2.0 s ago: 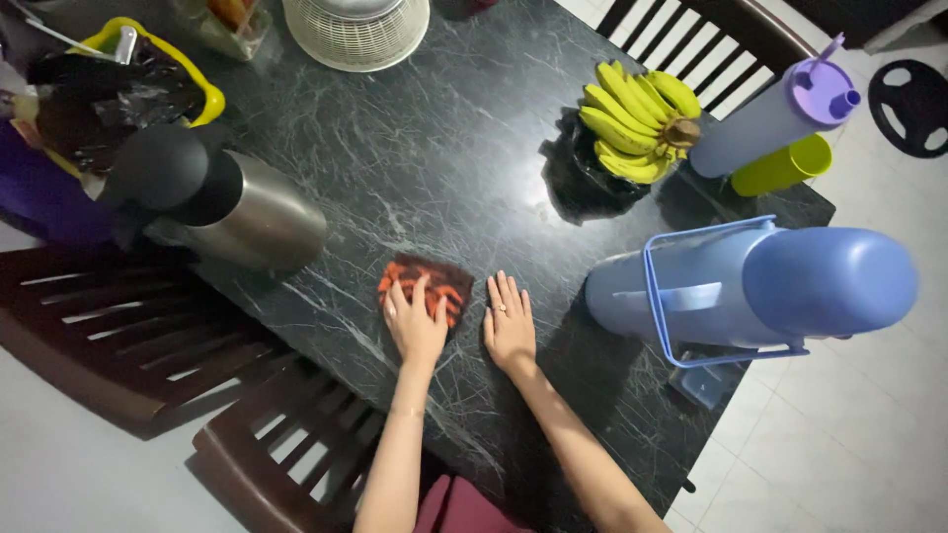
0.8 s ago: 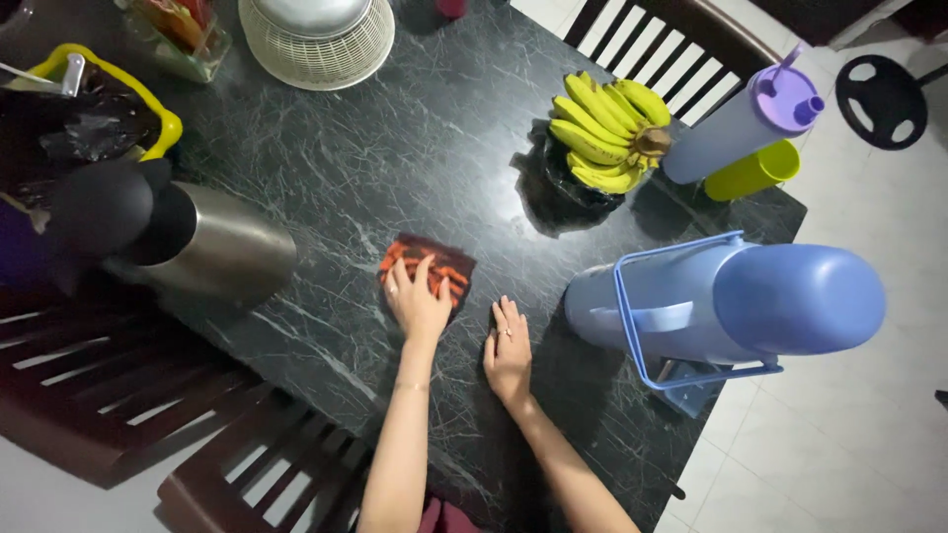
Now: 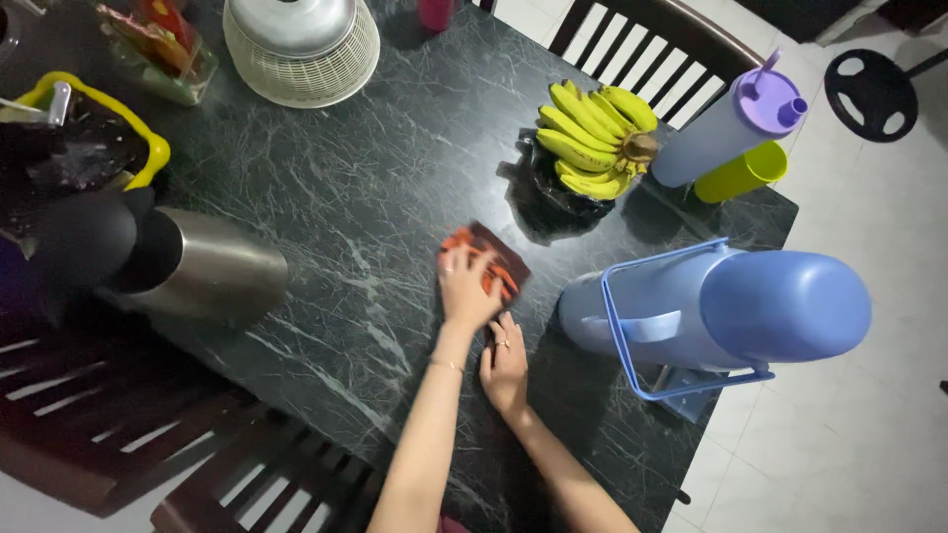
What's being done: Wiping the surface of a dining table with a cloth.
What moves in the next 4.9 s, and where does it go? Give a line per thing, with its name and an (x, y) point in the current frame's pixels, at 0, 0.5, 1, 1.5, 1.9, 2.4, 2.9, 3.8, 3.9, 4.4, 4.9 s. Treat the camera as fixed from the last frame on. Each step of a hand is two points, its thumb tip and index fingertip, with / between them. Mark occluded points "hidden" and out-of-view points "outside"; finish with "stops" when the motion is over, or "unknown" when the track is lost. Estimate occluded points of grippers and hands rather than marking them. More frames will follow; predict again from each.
orange and dark brown patterned cloth: (486, 264) (467, 235) (489, 253) (493, 274) (513, 289) (414, 280) (433, 305) (296, 344) (284, 361) (255, 369) (171, 357)
left hand: (493, 278)/(483, 251) (481, 248)/(468, 220) (505, 267)/(496, 238) (502, 295)/(498, 264) (521, 306)/(518, 274) (433, 288)/(414, 264) (447, 318)/(430, 291) (316, 341)/(282, 329) (306, 357)/(271, 347) (231, 368)/(215, 369) (124, 349)/(63, 309)
right hand: (489, 347)/(492, 321) (493, 345)/(491, 322) (490, 345)/(492, 320) (488, 350)/(488, 328) (487, 352)/(489, 340) (492, 373)/(485, 350) (492, 381)/(486, 354) (403, 362)/(393, 335) (396, 364)/(385, 338) (298, 353)/(288, 321) (136, 316)/(161, 207)

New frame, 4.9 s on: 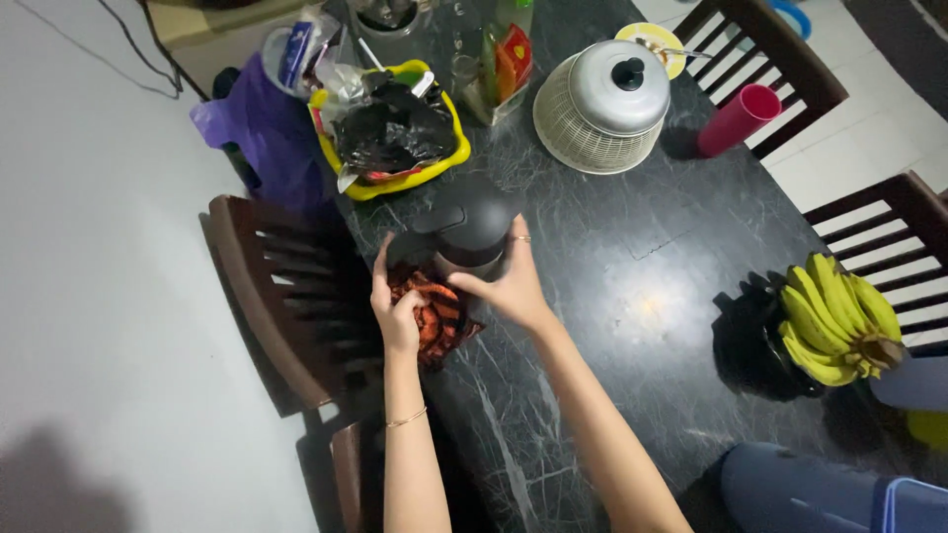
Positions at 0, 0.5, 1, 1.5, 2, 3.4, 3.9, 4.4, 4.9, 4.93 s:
orange and dark brown patterned cloth: (437, 315) (474, 344) (609, 396) (703, 429) (760, 438) (443, 367) (442, 349) (430, 323) (435, 342) (436, 346)
steel thermos jug with black lid and handle: (471, 232) (520, 264) (683, 334) (786, 405) (835, 432) (787, 436) stops
left hand: (413, 291)/(392, 237) (458, 323)/(438, 271) (598, 362)/(602, 312) (702, 394)/(721, 352) (770, 413)/(798, 367) (470, 355)/(429, 322) (474, 358)/(453, 322) (451, 322)/(431, 293) (450, 342)/(436, 315) (452, 348)/(437, 322)
right hand: (456, 276)/(517, 203) (487, 294)/(541, 245) (663, 354)/(727, 329) (785, 408)/(852, 412) (816, 421)/(862, 443) (472, 383)/(479, 336) (465, 385)/(466, 340) (457, 351)/(455, 309) (459, 375)/(450, 337) (461, 381)/(452, 344)

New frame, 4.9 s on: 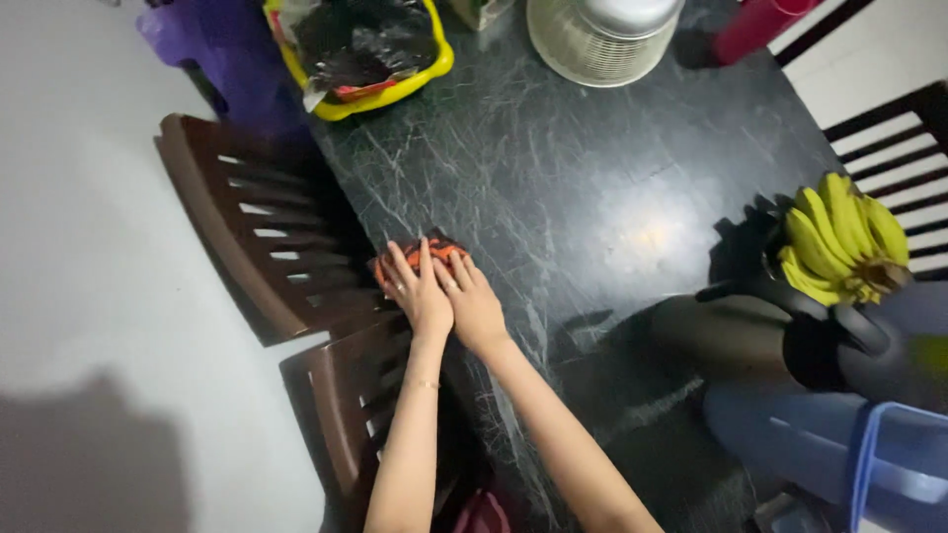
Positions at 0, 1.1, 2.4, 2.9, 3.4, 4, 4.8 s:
orange and dark brown patterned cloth: (422, 264) (479, 316) (525, 260) (549, 246) (515, 259) (521, 278) (546, 278)
left hand: (439, 267)/(424, 240) (501, 320)/(489, 288) (522, 284)/(514, 249) (530, 281)/(532, 241) (543, 285)/(542, 235) (541, 291)/(543, 257) (570, 295)/(568, 263)
right hand: (449, 298)/(438, 261) (506, 350)/(503, 314) (518, 271)/(534, 240) (532, 262)/(555, 228) (547, 297)/(547, 269) (550, 317)/(558, 284) (556, 327)/(574, 292)

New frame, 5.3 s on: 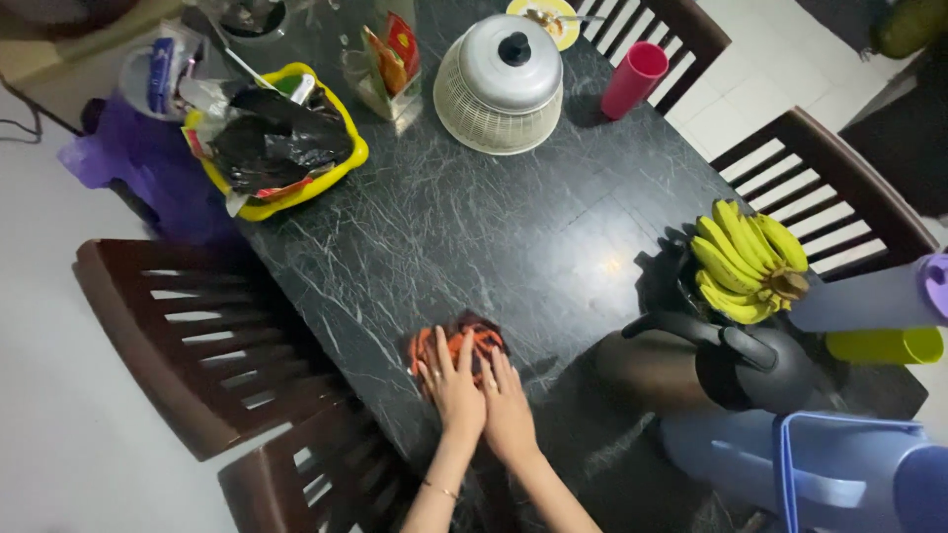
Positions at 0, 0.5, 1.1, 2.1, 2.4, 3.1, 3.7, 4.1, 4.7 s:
orange and dark brown patterned cloth: (456, 352) (489, 294) (552, 273) (592, 247) (593, 236) (543, 248) (536, 213) (522, 270) (478, 281)
left hand: (481, 361)/(466, 327) (514, 310)/(505, 278) (576, 290)/(573, 258) (613, 263)/(615, 233) (612, 253)/(614, 222) (564, 265)/(557, 228) (562, 225)/(552, 193) (554, 282)/(541, 244) (511, 285)/(489, 252)
right hand: (483, 388)/(486, 353) (507, 336)/(518, 304) (554, 313)/(578, 289) (593, 276)/(613, 263) (590, 268)/(616, 251) (552, 284)/(569, 257) (549, 248)/(565, 224) (537, 310)/(554, 286) (500, 314)/(508, 287)

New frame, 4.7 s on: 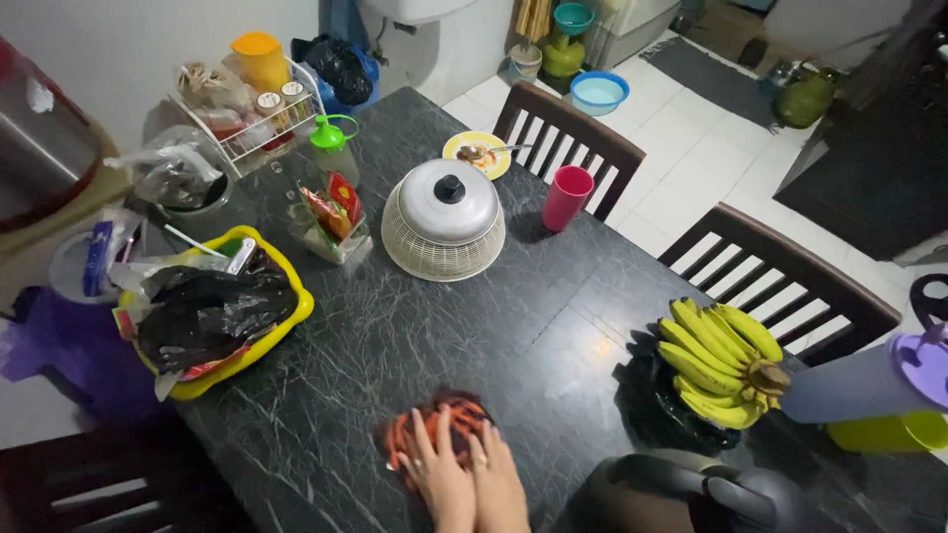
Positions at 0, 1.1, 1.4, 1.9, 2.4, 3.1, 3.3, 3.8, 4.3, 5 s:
orange and dark brown patterned cloth: (438, 434) (419, 436) (422, 441) (422, 438) (389, 440) (394, 427) (366, 463) (362, 446) (331, 475) (275, 425)
left hand: (473, 437)/(445, 402) (449, 441)/(427, 409) (445, 443)/(428, 414) (448, 443)/(428, 412) (420, 444)/(393, 412) (427, 443)/(401, 403) (401, 468)/(367, 433) (398, 453)/(365, 419) (370, 472)/(328, 444) (316, 426)/(271, 398)
right hand: (469, 467)/(475, 432) (455, 474)/(455, 435) (455, 471)/(456, 432) (456, 470)/(456, 431) (423, 471)/(424, 432) (430, 464)/(433, 425) (408, 496)/(407, 451) (400, 477)/(399, 435) (375, 500)/(369, 459) (320, 449)/(313, 411)

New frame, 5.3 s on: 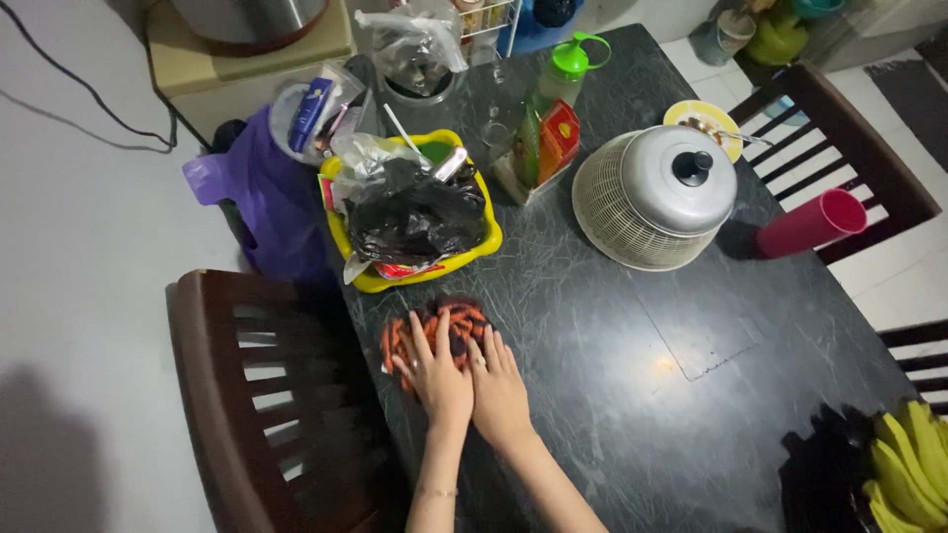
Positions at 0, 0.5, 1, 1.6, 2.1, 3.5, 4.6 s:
orange and dark brown patterned cloth: (436, 339) (406, 361) (409, 358) (457, 413) (474, 510) outside outside
left hand: (470, 355)/(443, 311) (446, 363)/(405, 334) (444, 369)/(414, 330) (488, 434)/(463, 391) (513, 522)/(484, 485) outside outside
right hand: (470, 378)/(475, 339) (450, 394)/(446, 353) (446, 386)/(447, 348) (490, 458)/(496, 415) outside/(520, 503) outside outside

